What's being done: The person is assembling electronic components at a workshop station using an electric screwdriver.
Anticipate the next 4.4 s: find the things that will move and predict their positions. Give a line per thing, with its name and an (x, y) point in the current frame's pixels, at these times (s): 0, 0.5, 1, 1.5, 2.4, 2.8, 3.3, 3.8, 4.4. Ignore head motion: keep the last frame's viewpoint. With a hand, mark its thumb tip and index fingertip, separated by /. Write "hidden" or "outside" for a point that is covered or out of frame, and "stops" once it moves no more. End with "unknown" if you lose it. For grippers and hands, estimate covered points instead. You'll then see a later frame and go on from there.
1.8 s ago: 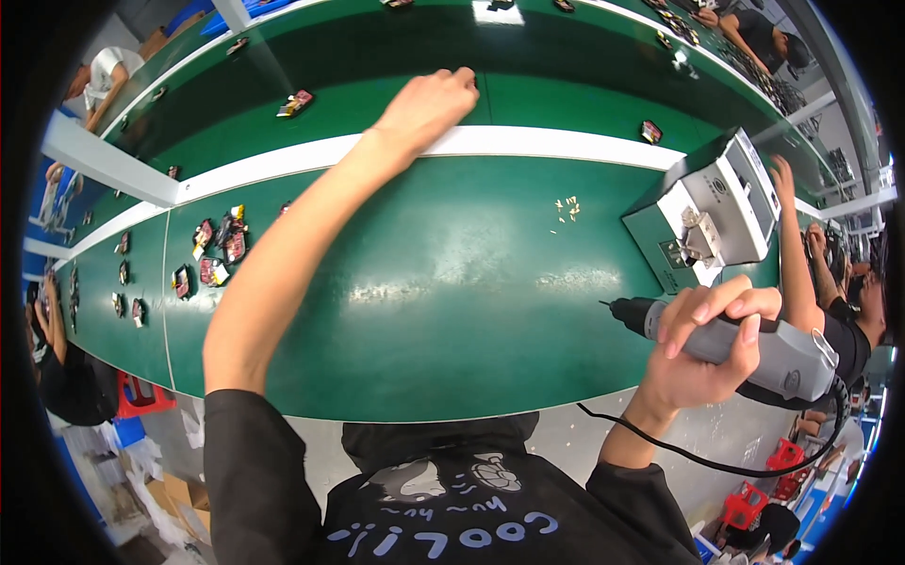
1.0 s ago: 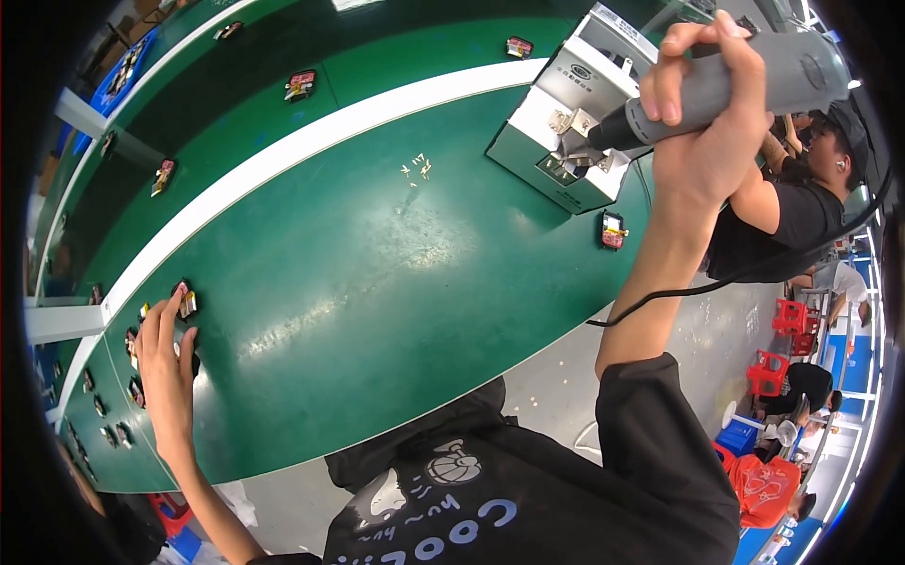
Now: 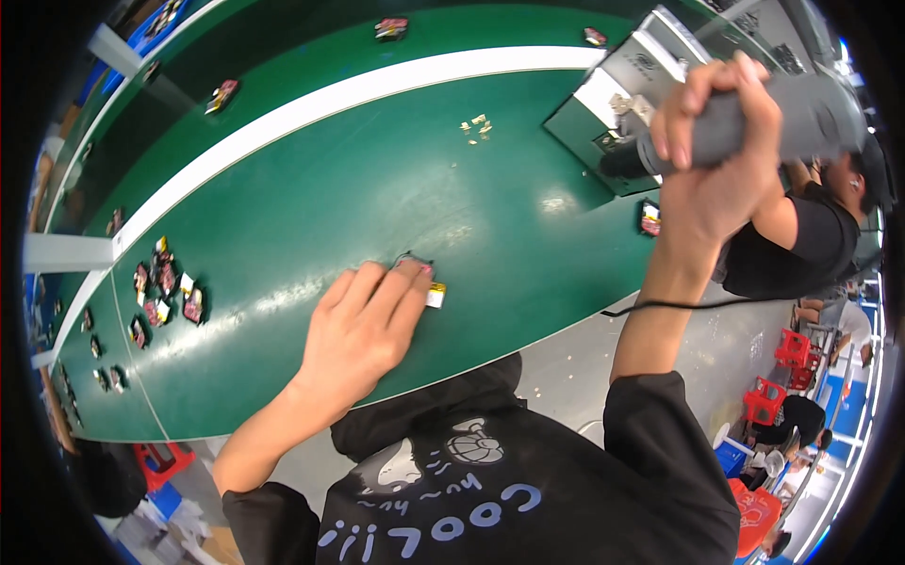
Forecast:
grey electric screwdriver: (742, 127) (623, 258) (588, 246) (557, 233) (703, 221) (775, 146) (712, 88) (670, 198) (523, 188)
black watch case with pink circuit board: (416, 274) (419, 272) (419, 271) (417, 268) (400, 87) (381, 17) stops
black watch case with pink circuit board: (222, 96) (222, 96) (222, 96) (222, 96) (222, 96) (284, 55) (343, 197) (392, 253) (385, 255)
left hand: (402, 309)/(419, 273) (414, 295)/(415, 284) (415, 296)/(408, 291) (412, 299)/(412, 290) (388, 129)/(399, 109) (300, 67)/(301, 42) (341, 229)/(344, 195) (371, 286)/(390, 256) (383, 280)/(381, 274)
right hand: (756, 72)/(714, 70) (697, 229)/(621, 215) (659, 213)/(589, 215) (573, 197)/(536, 204) (755, 192)/(720, 177) (797, 106)/(773, 101) (736, 29)/(718, 54) (719, 144)/(671, 151) (560, 132)/(509, 153)

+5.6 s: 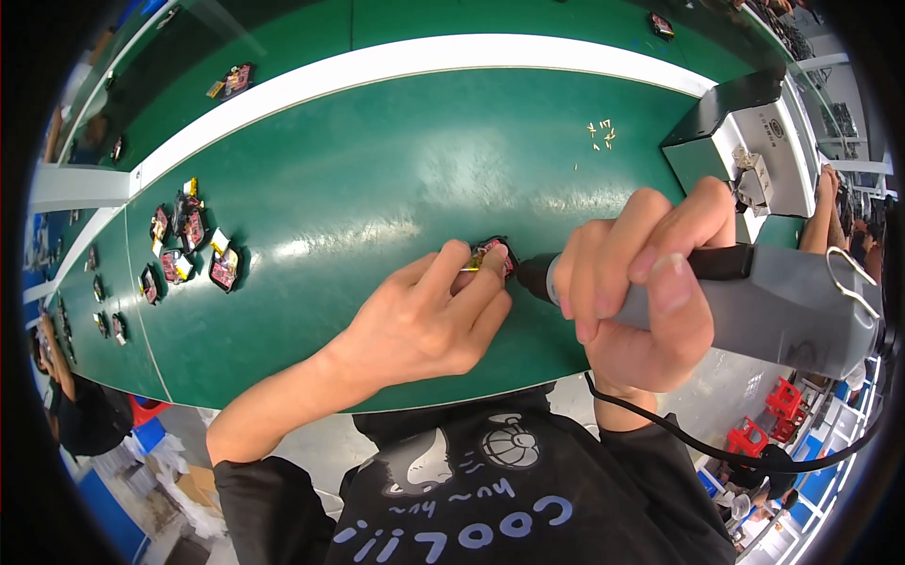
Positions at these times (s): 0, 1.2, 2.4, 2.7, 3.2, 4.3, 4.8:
grey electric screwdriver: (700, 294) (873, 248) (848, 200) (863, 222) (850, 226) (734, 294) (779, 348)
black watch case with pink circuit board: (491, 260) (687, 47) stops
black watch case with pink circuit board: (236, 79) (273, 65) (545, 257) (547, 259) (552, 262) (520, 259) (562, 270)
left hand: (457, 287)/(460, 288) (270, 79)/(278, 45) (467, 276)/(494, 253) (475, 277)/(496, 261) (482, 273)/(499, 259) (494, 278)/(492, 273) (472, 287)/(500, 259)

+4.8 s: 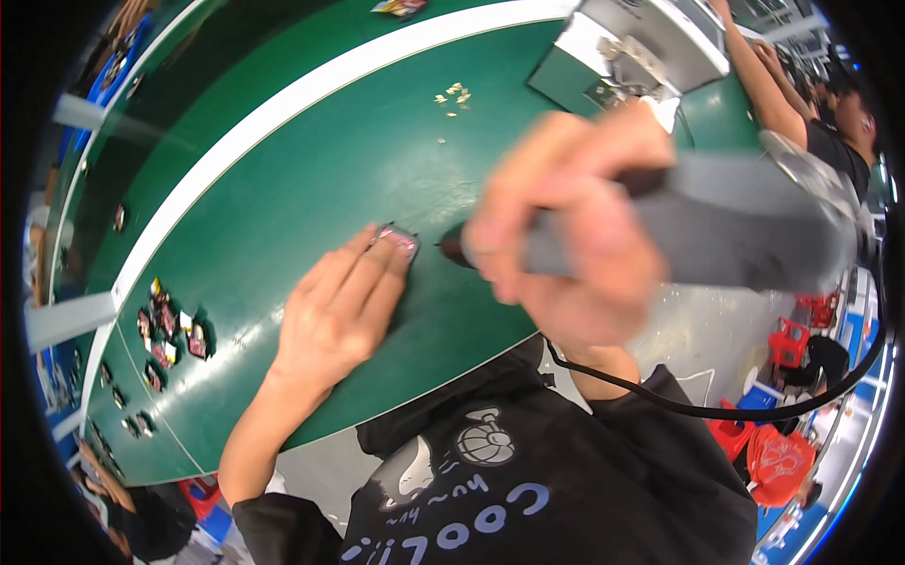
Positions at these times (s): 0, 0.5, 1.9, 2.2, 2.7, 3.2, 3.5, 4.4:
grey electric screwdriver: (665, 230) (726, 281) (781, 49) (752, 18) (709, 122) (678, 189) (678, 193) (681, 207)
black watch case with pink circuit board: (396, 244) (271, 46) stops
black watch case with pink circuit board: (197, 340) (197, 340) (258, 326) (376, 296) (414, 279) (415, 260) (422, 263) (449, 238)
left hand: (380, 287)/(391, 254) (206, 117)/(199, 95) (275, 336)/(246, 298) (395, 326)/(378, 299) (409, 320)/(398, 280) (409, 321)/(416, 276) (413, 308)/(425, 268) (433, 273)/(435, 249)
right hand: (589, 202)/(550, 179) (769, 265)/(746, 258) unknown

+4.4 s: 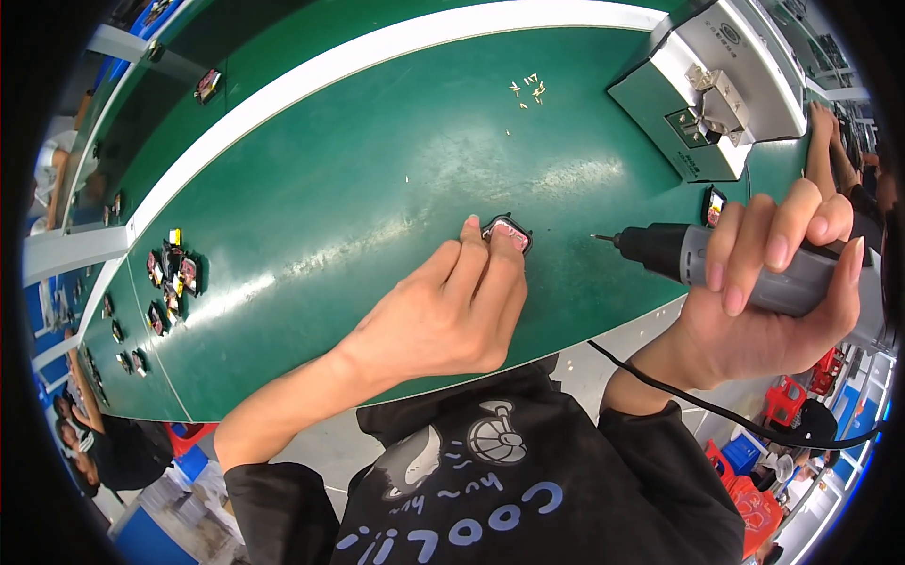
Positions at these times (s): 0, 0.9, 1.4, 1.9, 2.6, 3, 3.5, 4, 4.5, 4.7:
grey electric screwdriver: (756, 267) (742, 265) (732, 268) (732, 277) (733, 312) (732, 312) (704, 313) (446, 270) (367, 249) (363, 253)
black watch case with pink circuit board: (506, 237) (510, 247) (430, 191) stops
black watch case with pink circuit board: (190, 273) (190, 273) (190, 273) (233, 270) (348, 261) (378, 261) (375, 269) (379, 271) (386, 267) (385, 266)
left hand: (480, 270)/(488, 245) (487, 270)/(489, 260) (354, 257)/(365, 201) (254, 291)/(225, 264) (347, 283)/(345, 266) (379, 279)/(373, 265) (376, 294)/(375, 280) (379, 296)/(377, 283) (388, 291)/(386, 278) (390, 295)/(380, 284)
right hand: (857, 262)/(818, 238) (851, 261)/(812, 237) (839, 263)/(811, 237) (852, 293)/(824, 254) (870, 321)/(822, 291) (854, 300)/(805, 274) (848, 318)/(794, 273) (559, 255)/(478, 200) (330, 211)/(389, 199) (324, 225)/(379, 208)

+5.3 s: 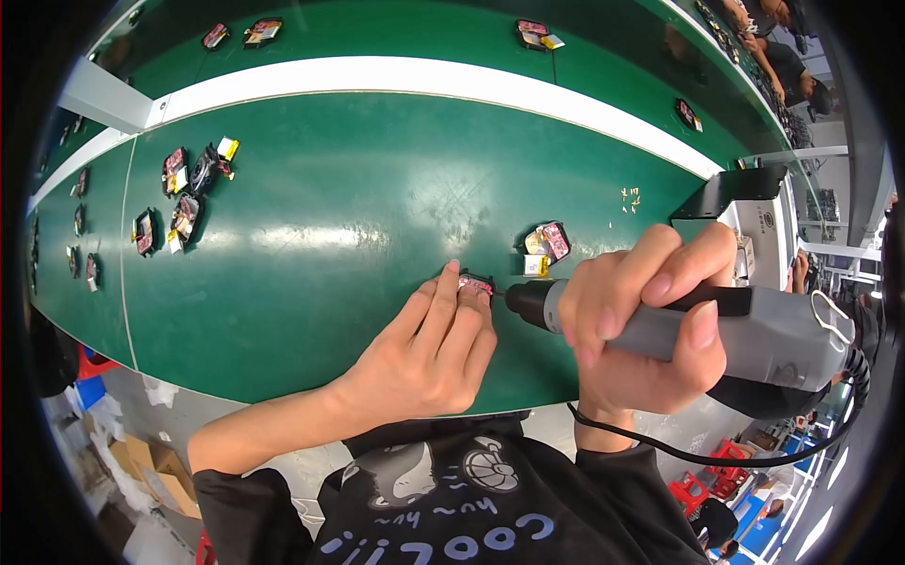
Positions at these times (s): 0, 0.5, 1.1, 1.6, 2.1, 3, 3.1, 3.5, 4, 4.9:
grey electric screwdriver: (679, 325) (671, 322) (673, 320) (669, 305) (729, 367) (788, 387) (806, 358) (821, 281) (757, 368) (702, 348)
black watch case with pink circuit board: (474, 290) (474, 290) (475, 290) (474, 290) (481, 260) (712, 130) stops
black watch case with pink circuit board: (534, 34) (534, 34) (534, 34) (534, 34) (534, 34) (613, 129) (523, 181) (449, 292) (559, 326) (539, 320)
left hand: (465, 312)/(466, 302) (463, 314)/(466, 301) (463, 313)/(467, 302) (462, 310)/(465, 303) (449, 297)/(455, 285) (536, 129)/(568, 93) (447, 190)/(485, 147) (379, 316)/(425, 283) (486, 328)/(505, 313) (488, 336)/(497, 318)
right hand: (707, 316)/(668, 272) (694, 304)/(648, 281) (701, 302)/(649, 279) (656, 276)/(621, 265) (694, 347)/(680, 317) (818, 391)/(807, 372) (839, 362)/(831, 343) (838, 253)/(818, 254) (812, 359)/(788, 348) (732, 320)/(690, 311)

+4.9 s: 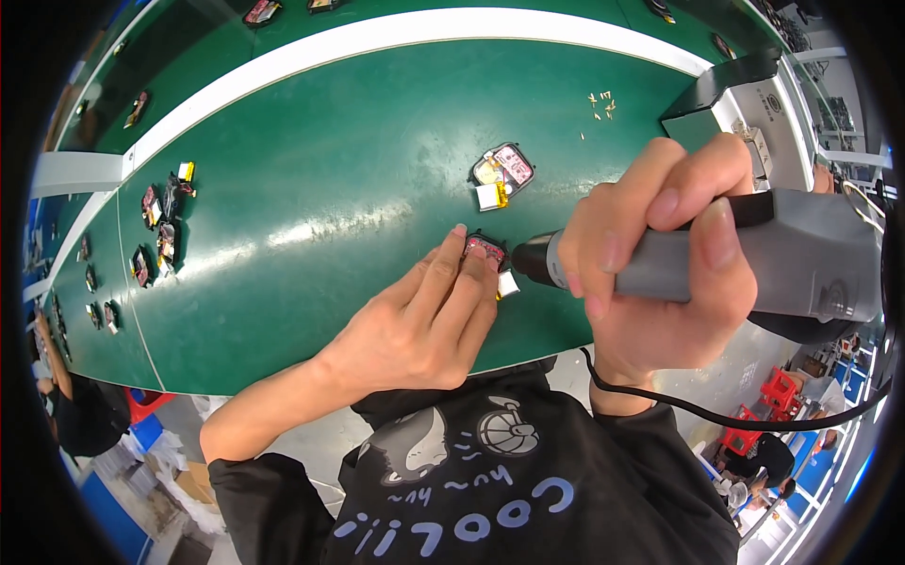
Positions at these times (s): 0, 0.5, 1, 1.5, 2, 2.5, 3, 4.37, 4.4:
grey electric screwdriver: (700, 260) (703, 271) (754, 330) (780, 334) (777, 306) (777, 281) (748, 198) (727, 183) (727, 184)
black watch case with pink circuit board: (503, 169) (503, 169) (503, 169) (503, 169) (506, 176) (516, 178) (512, 182) (520, 178) (520, 178)
black watch case with pink circuit board: (484, 256) (485, 256) (522, 247) outside stops
left hand: (465, 286)/(468, 264) (465, 288)/(466, 267) (479, 272)/(496, 254) (541, 86)/(550, 58) (477, 207)/(519, 174) (492, 200)/(514, 183) (491, 208)/(512, 189) stops
right hand: (736, 211)/(672, 206) (691, 223)/(653, 229) (821, 363)/(788, 323) (831, 352)/(812, 328) (828, 320)/(806, 294) (836, 289)/(805, 261) (813, 186)/(762, 161) (764, 147)/(714, 139) (763, 146)/(713, 138)

